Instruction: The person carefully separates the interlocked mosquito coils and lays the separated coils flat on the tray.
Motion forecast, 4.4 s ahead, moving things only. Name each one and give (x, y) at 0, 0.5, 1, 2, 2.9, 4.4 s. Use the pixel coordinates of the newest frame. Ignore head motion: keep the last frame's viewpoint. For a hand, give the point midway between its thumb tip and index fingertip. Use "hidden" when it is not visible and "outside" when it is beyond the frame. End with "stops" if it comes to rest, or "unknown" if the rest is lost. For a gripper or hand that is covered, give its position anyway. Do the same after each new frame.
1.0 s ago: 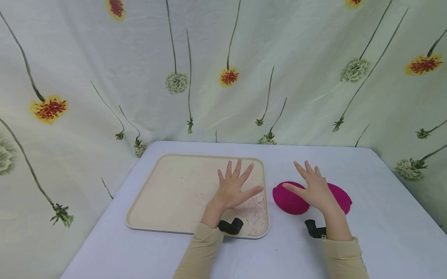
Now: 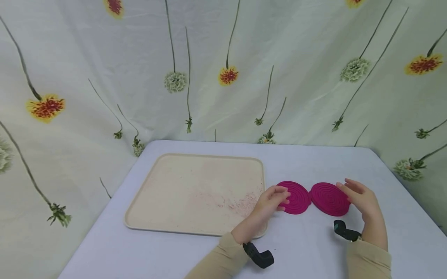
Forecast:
magenta spiral mosquito coil: (330, 198) (330, 198) (329, 198) (332, 190) (284, 178) (270, 175)
magenta spiral mosquito coil: (330, 198) (330, 198) (329, 198) (332, 190) (284, 178) (270, 175)
left hand: (278, 192) (282, 196) (281, 196) (279, 193) (261, 178) (247, 170)
right hand: (334, 181) (337, 185) (338, 187) (337, 179) (291, 168) (266, 173)

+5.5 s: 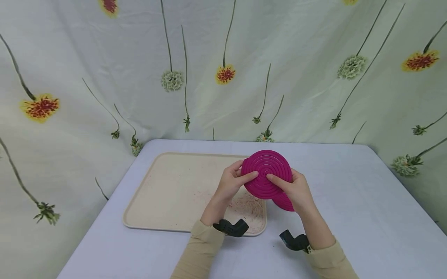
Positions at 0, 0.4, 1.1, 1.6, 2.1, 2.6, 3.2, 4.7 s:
magenta spiral mosquito coil: (267, 174) (269, 172) (264, 172) (266, 172) (267, 178) (268, 181) (265, 181) (253, 179)
magenta spiral mosquito coil: (267, 174) (269, 172) (265, 172) (266, 172) (268, 178) (269, 181) (270, 178) (277, 178)
left hand: (246, 166) (248, 168) (252, 170) (253, 172) (255, 176) (256, 179) (255, 176) (235, 169)
right hand: (261, 172) (261, 171) (258, 171) (258, 171) (259, 176) (261, 179) (261, 177) (274, 177)

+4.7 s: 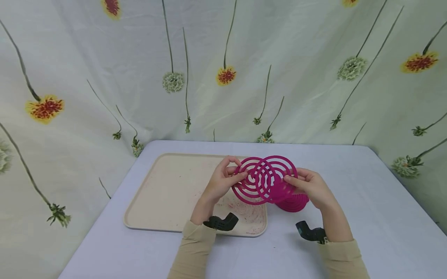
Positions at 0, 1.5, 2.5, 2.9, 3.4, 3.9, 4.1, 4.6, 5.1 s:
magenta spiral mosquito coil: (253, 180) (252, 188) (257, 168) (256, 193) (259, 172) (260, 177) (258, 192) (260, 182) (259, 168)
magenta spiral mosquito coil: (277, 179) (274, 192) (277, 170) (278, 198) (275, 176) (273, 185) (274, 202) (273, 191) (273, 176)
left hand: (235, 170) (241, 180) (242, 166) (246, 185) (243, 166) (244, 172) (246, 181) (246, 171) (242, 161)
right hand: (275, 177) (270, 187) (272, 172) (272, 192) (272, 171) (271, 179) (268, 189) (270, 179) (275, 168)

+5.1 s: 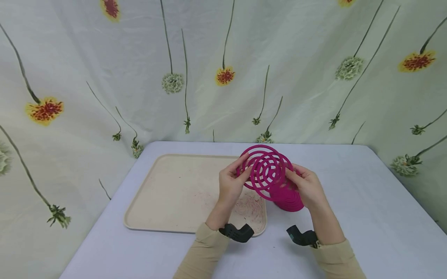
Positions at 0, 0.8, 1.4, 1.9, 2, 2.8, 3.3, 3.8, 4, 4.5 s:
magenta spiral mosquito coil: (258, 167) (258, 185) (258, 166) (257, 189) (257, 191) (259, 162) (257, 195) (259, 175) (259, 170) (260, 168)
magenta spiral mosquito coil: (272, 176) (275, 194) (277, 171) (276, 198) (275, 201) (280, 164) (280, 197) (280, 177) (281, 169) (282, 171)
left hand: (242, 161) (247, 175) (243, 161) (248, 182) (248, 182) (243, 159) (248, 184) (246, 166) (244, 162) (243, 161)
right hand: (274, 167) (272, 184) (276, 164) (272, 187) (272, 190) (277, 163) (273, 191) (275, 172) (277, 166) (277, 166)

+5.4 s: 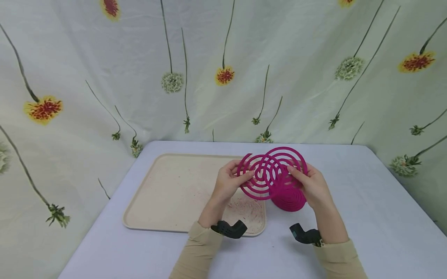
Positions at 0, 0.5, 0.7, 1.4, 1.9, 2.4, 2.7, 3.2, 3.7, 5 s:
magenta spiral mosquito coil: (258, 177) (260, 180) (262, 195) (259, 170) (261, 172) (260, 191) (258, 170) (252, 164) (255, 187) (252, 164)
magenta spiral mosquito coil: (286, 170) (285, 180) (286, 191) (284, 168) (287, 174) (285, 190) (287, 173) (280, 173) (285, 193) (280, 166)
left hand: (242, 167) (246, 171) (249, 183) (239, 167) (245, 170) (242, 180) (236, 166) (241, 166) (241, 177) (236, 166)
right hand: (279, 166) (278, 174) (278, 184) (278, 165) (279, 169) (278, 184) (280, 171) (275, 168) (276, 186) (284, 163)

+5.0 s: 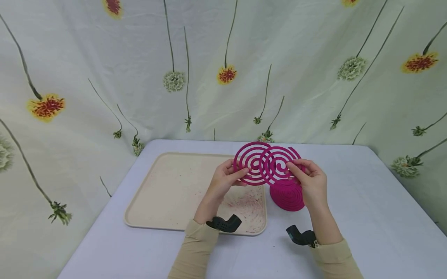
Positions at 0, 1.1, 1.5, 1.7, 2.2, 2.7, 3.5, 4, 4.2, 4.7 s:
magenta spiral mosquito coil: (254, 164) (238, 163) (228, 165) (221, 165) (213, 170) stops
magenta spiral mosquito coil: (281, 166) (265, 158) (256, 166) (251, 168) (246, 171) stops
left hand: (237, 165) (217, 160) (208, 161) (201, 161) (193, 166) (191, 167) (208, 161) (238, 174) (237, 175) (238, 181)
right hand: (285, 163) (275, 163) (265, 164) (259, 166) (253, 169) (251, 170) (265, 172) (270, 174) (270, 176) (275, 186)

